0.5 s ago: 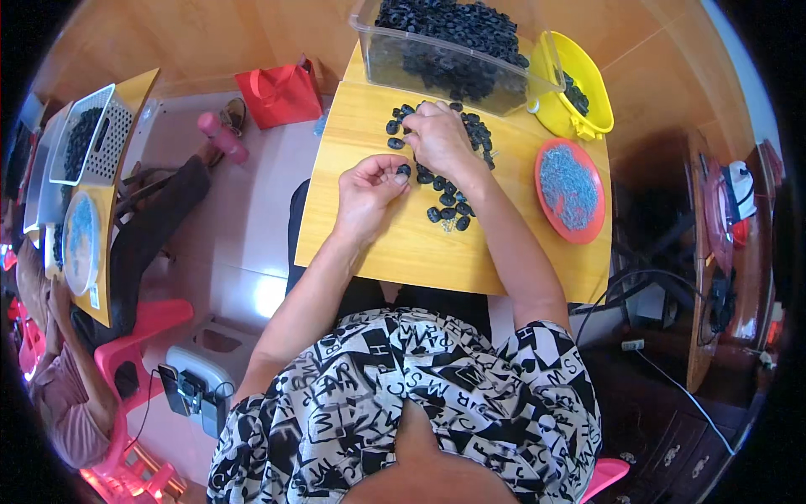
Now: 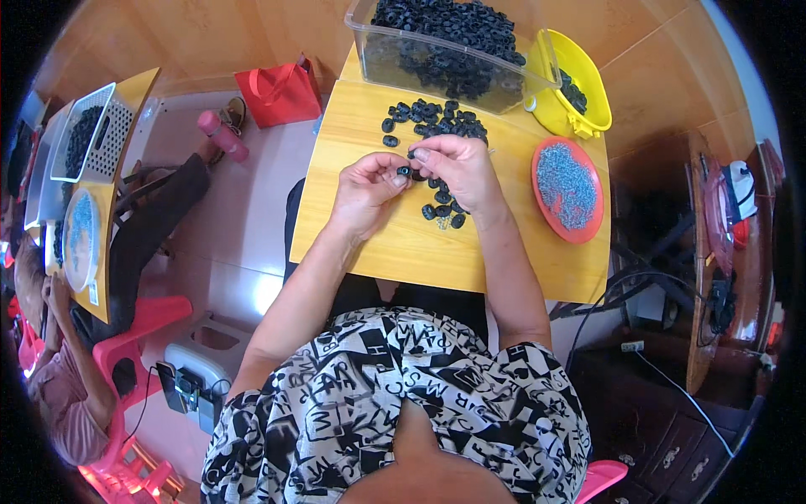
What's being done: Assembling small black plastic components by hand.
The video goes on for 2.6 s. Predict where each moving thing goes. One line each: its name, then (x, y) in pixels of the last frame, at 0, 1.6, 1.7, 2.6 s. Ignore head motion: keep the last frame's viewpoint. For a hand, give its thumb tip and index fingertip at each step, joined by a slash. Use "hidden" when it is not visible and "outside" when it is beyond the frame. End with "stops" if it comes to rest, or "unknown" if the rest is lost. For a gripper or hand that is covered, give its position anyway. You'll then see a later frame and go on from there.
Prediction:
small black plastic insert: (413, 154) (415, 184) stops
left hand: (406, 177)/(407, 162) (410, 188)/(413, 183) stops
right hand: (419, 158)/(412, 154) (423, 186)/(418, 188) (423, 185)/(419, 188) (419, 178)/(418, 183)

